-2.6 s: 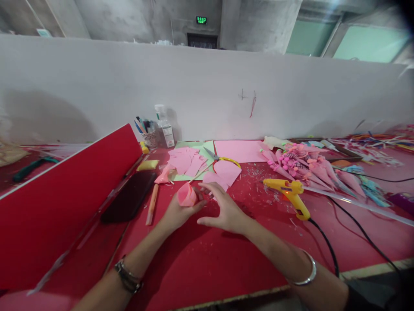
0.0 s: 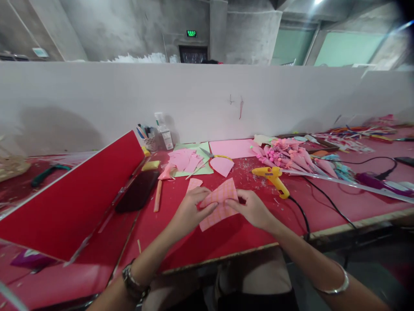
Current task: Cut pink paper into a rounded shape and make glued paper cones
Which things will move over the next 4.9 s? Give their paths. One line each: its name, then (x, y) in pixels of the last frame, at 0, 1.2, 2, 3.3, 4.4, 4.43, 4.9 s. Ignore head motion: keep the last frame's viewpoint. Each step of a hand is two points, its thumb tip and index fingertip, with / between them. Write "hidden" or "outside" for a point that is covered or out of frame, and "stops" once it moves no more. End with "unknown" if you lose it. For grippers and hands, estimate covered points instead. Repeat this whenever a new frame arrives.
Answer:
rounded pink paper with plaid back: (218, 205) (217, 220) (215, 219) stops
left hand: (215, 203)/(214, 203) (210, 234)/(216, 235) (213, 237)/(215, 232) (208, 229)/(203, 240) (212, 230)/(205, 229) (213, 230)/(204, 228) (208, 229)/(200, 237)
right hand: (227, 200)/(228, 206) (235, 235)/(233, 236) (228, 232)/(226, 237) (236, 228)/(236, 232) (226, 225)/(229, 230) (226, 224)/(229, 230) (230, 225)/(233, 230)

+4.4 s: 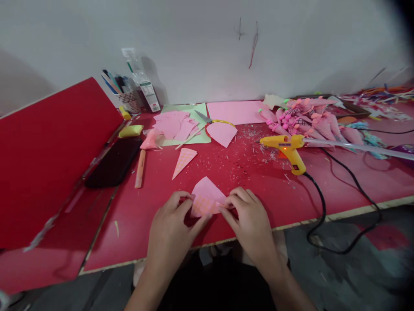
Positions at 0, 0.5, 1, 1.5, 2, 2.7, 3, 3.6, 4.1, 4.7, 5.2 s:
rounded pink paper with plaid back: (208, 198) (207, 198) (209, 199) (209, 200) (221, 203) (220, 212) (220, 213) (218, 214) (220, 212) (221, 213) (224, 212)
left hand: (206, 211)/(196, 208) (200, 209)/(190, 218) (195, 212)/(188, 219) (187, 204)/(185, 202) (211, 240)/(214, 217) (206, 226)/(204, 232) (203, 224)/(193, 236) (187, 225)/(187, 220) (210, 247)/(220, 226) (199, 251)/(210, 229) (207, 259)/(211, 229)
right hand: (222, 205)/(225, 211) (227, 206)/(230, 212) (246, 205)/(240, 203) (223, 234)/(214, 210) (226, 243)/(220, 211) (222, 216)/(228, 222) (220, 210)/(232, 213) (222, 208)/(230, 210) (222, 208)/(230, 211) (235, 210)/(236, 196) (234, 219)/(227, 191)

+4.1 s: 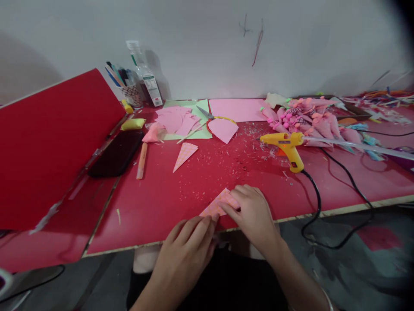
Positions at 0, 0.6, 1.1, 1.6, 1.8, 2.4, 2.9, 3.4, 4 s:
rounded pink paper with plaid back: (219, 205) (220, 206) (222, 204) (220, 200) (225, 198) (214, 189) (211, 187) stops
yellow hot glue gun: (287, 145) (287, 145) (287, 145) (287, 145) (287, 145) (285, 144) (266, 172) (257, 182) (256, 180)
left hand: (208, 236)/(218, 217) (197, 240)/(209, 220) (204, 247)/(209, 220) (213, 239)/(222, 205) (215, 248)/(225, 212) (217, 243)/(221, 202) (211, 231)/(218, 197) stops
right hand: (220, 200)/(228, 204) (234, 203)/(235, 190) (232, 211)/(226, 184) (237, 196)/(233, 204) (258, 193)/(248, 201) (287, 156)/(291, 142) (267, 184)/(275, 177) (267, 193)/(270, 187) (268, 190)/(269, 184)

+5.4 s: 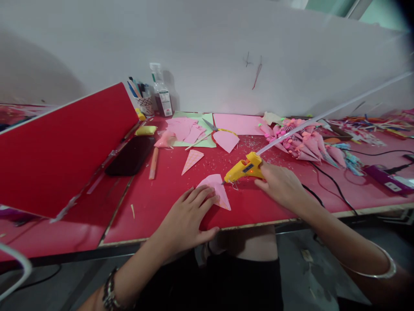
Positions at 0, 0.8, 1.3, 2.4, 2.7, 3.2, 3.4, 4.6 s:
rounded pink paper with plaid back: (217, 190) (216, 190) (219, 188) (223, 184) (225, 185) (221, 187) stops
yellow hot glue gun: (246, 168) (246, 165) (288, 158) stops
left hand: (217, 229)/(219, 199) (216, 228)/(218, 198) (215, 227)/(216, 200) (215, 221)/(218, 194) stops
right hand: (257, 179)/(256, 168) (253, 173)/(257, 166) (288, 167)/(287, 164) (283, 177)/(277, 176) (250, 187)/(236, 184) (241, 189)/(226, 187) (240, 190)/(223, 189) (232, 200)/(222, 191)

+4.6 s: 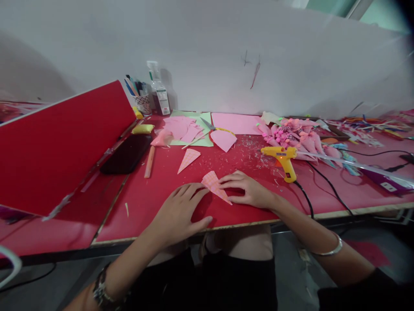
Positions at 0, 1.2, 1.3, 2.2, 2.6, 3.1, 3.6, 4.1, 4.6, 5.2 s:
rounded pink paper with plaid back: (215, 186) (216, 186) (216, 186) (213, 181) (209, 173) stops
left hand: (211, 218)/(210, 193) (211, 218)/(210, 193) (211, 218)/(210, 193) (204, 211)/(208, 189) (191, 175)/(200, 171) stops
right hand: (227, 200)/(218, 190) (239, 188)/(228, 185) (241, 179)/(236, 182) unknown

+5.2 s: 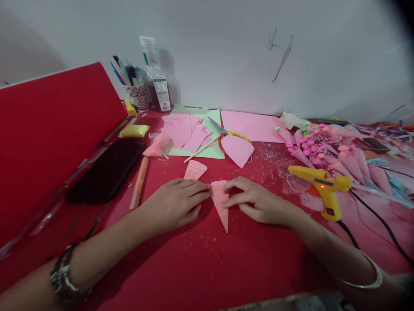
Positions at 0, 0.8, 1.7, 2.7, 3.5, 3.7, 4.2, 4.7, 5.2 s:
rounded pink paper with plaid back: (221, 202) (222, 202) (221, 182) (216, 224) (220, 242) stops
left hand: (199, 205)/(212, 197) (199, 203)/(214, 196) (212, 210)/(215, 193) (221, 215)/(215, 234) (221, 212)/(211, 230) (222, 213)/(215, 230) (219, 207)/(209, 227) (217, 206)/(216, 212) (216, 205)/(212, 212)
right hand: (241, 203)/(222, 210) (228, 202)/(224, 169) (241, 182)/(249, 160) (230, 222)/(232, 228) (225, 233)/(237, 237) stops

